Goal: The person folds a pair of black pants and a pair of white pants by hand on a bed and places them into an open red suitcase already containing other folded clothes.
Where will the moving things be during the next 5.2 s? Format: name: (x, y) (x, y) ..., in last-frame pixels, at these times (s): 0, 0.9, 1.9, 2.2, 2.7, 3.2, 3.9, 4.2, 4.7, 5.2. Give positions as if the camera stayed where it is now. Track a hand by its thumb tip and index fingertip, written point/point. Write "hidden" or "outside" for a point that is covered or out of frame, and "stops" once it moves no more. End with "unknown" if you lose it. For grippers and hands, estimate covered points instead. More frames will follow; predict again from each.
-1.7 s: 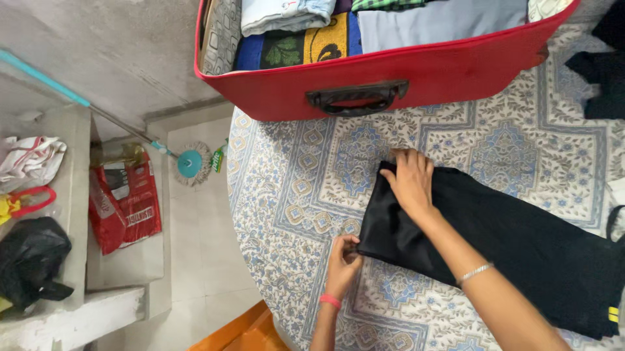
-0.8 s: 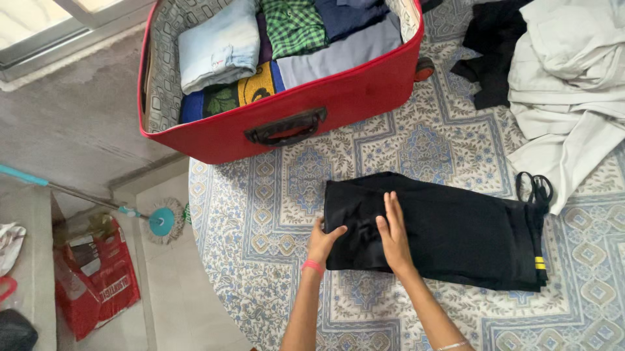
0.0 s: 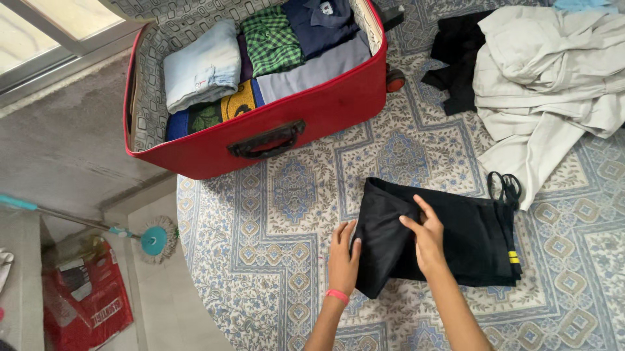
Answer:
black pants with yellow stripes: (444, 237) (449, 235) (412, 252) (406, 248) (411, 257) (389, 293) (406, 296) (394, 278) (311, 156) (218, 101)
left hand: (358, 239)/(354, 220) (394, 245)/(371, 225) (425, 266)/(419, 243) (423, 273)/(407, 244) (393, 272)/(369, 257) (322, 314)/(355, 287) (378, 317)/(355, 282) (353, 299)/(335, 266) (253, 166)/(263, 155) (179, 99)/(190, 96)
right hand: (400, 219)/(413, 195) (403, 222)/(419, 198) (442, 251)/(461, 227) (404, 243)/(419, 215) (419, 249)/(449, 231) (404, 268)/(397, 262) (441, 258)/(418, 247) (440, 229)/(424, 222) (388, 113)/(382, 114) (274, 107)/(282, 90)

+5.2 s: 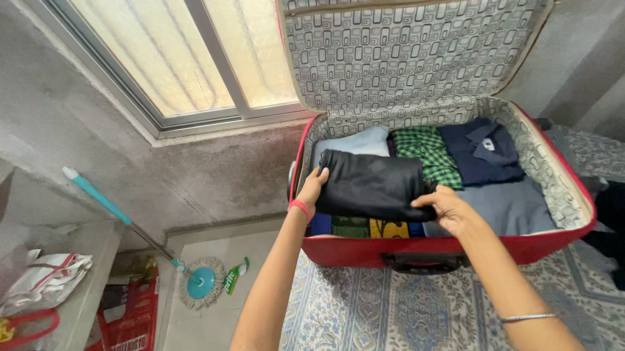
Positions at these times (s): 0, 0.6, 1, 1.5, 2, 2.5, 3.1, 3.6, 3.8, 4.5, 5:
black pants with yellow stripes: (373, 186) (357, 220) (354, 217) (354, 206) (355, 216) (368, 218) (353, 218) (354, 213) (332, 205) stops
left hand: (328, 170)/(332, 167) (318, 216)/(306, 204) (316, 208)/(305, 198) (315, 193)/(297, 178) (315, 214)/(304, 191) (357, 230)/(337, 187) (346, 248)/(331, 196) (346, 235)/(331, 192) (383, 219)/(381, 189) outside/(599, 326) outside
right hand: (417, 203)/(427, 188) (397, 239)/(396, 218) (392, 228)/(393, 207) (392, 205)/(393, 194) (394, 229)/(400, 206) (403, 220)/(412, 208) (379, 252)/(355, 204) (365, 237)/(367, 204) (389, 222)/(394, 196) outside/(602, 318) outside

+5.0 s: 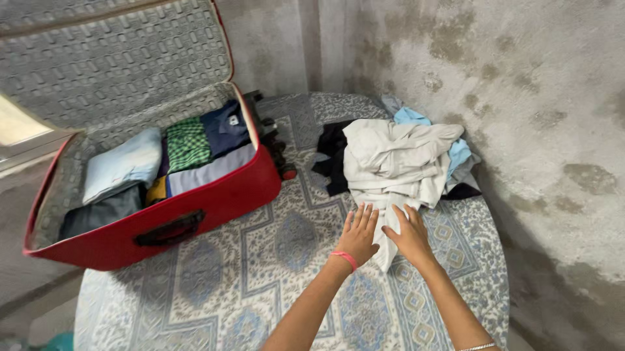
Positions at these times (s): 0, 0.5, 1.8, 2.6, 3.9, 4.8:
white pants: (395, 166) (401, 161) (315, 276) (320, 280) (324, 287) (327, 301)
left hand: (377, 247)/(375, 209) (393, 191)/(398, 151) (262, 286)/(260, 273) (295, 272)/(285, 252) (283, 265)/(279, 263) (318, 298)/(305, 289)
right hand: (385, 229)/(396, 206) (417, 186)/(433, 173) (376, 268)/(377, 260) (375, 301)/(390, 290) (387, 284)/(394, 271) (326, 291)/(336, 276)

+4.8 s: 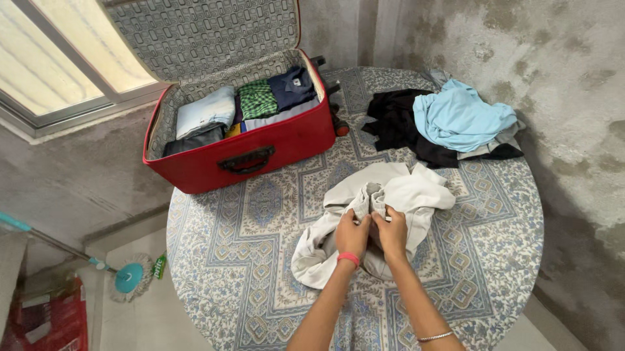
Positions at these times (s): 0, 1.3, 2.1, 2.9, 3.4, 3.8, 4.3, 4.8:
white pants: (376, 214) (388, 222) (319, 207) (303, 205) (324, 192) (323, 226) (315, 219) (326, 224)
left hand: (368, 215)/(356, 211) (365, 230)/(366, 202) (254, 186)/(242, 178) (191, 187)/(186, 184) (231, 168)/(226, 160) (219, 225)/(212, 217) (216, 216)/(211, 199) (224, 203)/(222, 196)
right hand: (374, 213)/(382, 205) (375, 233)/(380, 217) (296, 225)/(317, 208) (318, 232)/(310, 221) (426, 232)/(435, 232) (320, 255)/(323, 250) (315, 232)/(313, 218) (319, 260)/(306, 252)

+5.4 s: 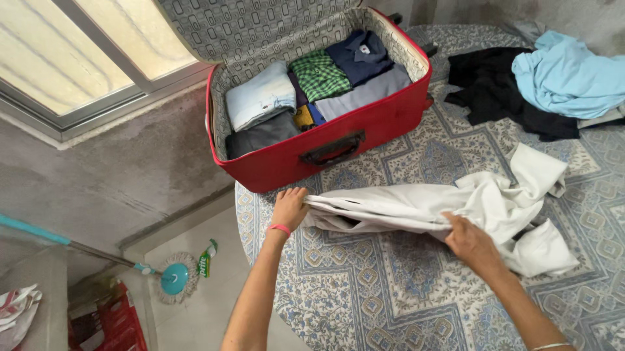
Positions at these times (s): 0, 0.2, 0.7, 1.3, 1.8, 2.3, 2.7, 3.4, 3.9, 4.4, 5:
white pants: (435, 210) (429, 221) (421, 226) (420, 236) (431, 223) (454, 167) (442, 208) (432, 209) (436, 210) (435, 215) (461, 231)
left hand: (308, 203)/(307, 195) (308, 199)/(315, 192) (321, 198)/(323, 184) (358, 226)/(342, 209) (352, 230)/(335, 219) (379, 184)/(369, 173) (363, 247)/(355, 231) (358, 243)/(344, 236) (353, 239)/(341, 228) (373, 228)/(369, 215) (430, 259)/(437, 239)
right hand: (452, 235)/(448, 216) (480, 195)/(471, 194) (443, 200)/(444, 197) (433, 244)/(435, 229) (479, 240)/(479, 215) (572, 160)/(577, 146) (538, 232)/(528, 220) (466, 247)/(466, 236) (480, 215)/(473, 211) (494, 195)/(498, 207) (453, 247)/(447, 241)

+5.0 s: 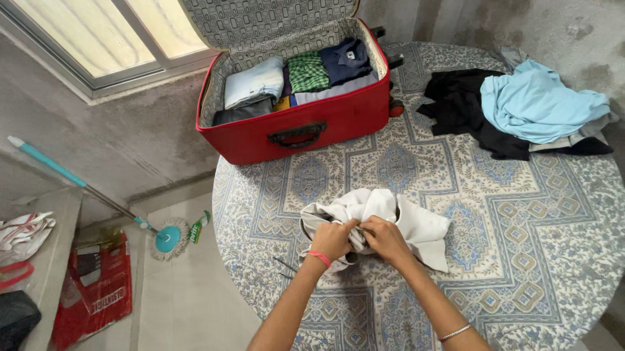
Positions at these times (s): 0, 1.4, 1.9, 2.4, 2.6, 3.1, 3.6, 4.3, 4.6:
white pants: (376, 219) (348, 203) (386, 196) (397, 238) (413, 231) (372, 240) (360, 245) (352, 205) (368, 201)
left hand: (347, 239)/(356, 224) (314, 204)/(309, 193) (360, 214)/(360, 195) (389, 268)/(391, 264) (396, 255)/(406, 247) (314, 197)/(313, 193) (315, 186)/(309, 194) (275, 140)/(275, 157) (289, 144)/(283, 160)
right hand: (363, 230)/(361, 226) (430, 216)/(426, 214) (506, 189)/(508, 182) (473, 196)/(496, 194) (375, 185)/(377, 170) (326, 208)/(323, 204) (323, 210)/(328, 196) (456, 231)/(471, 215) (470, 223)/(469, 223)

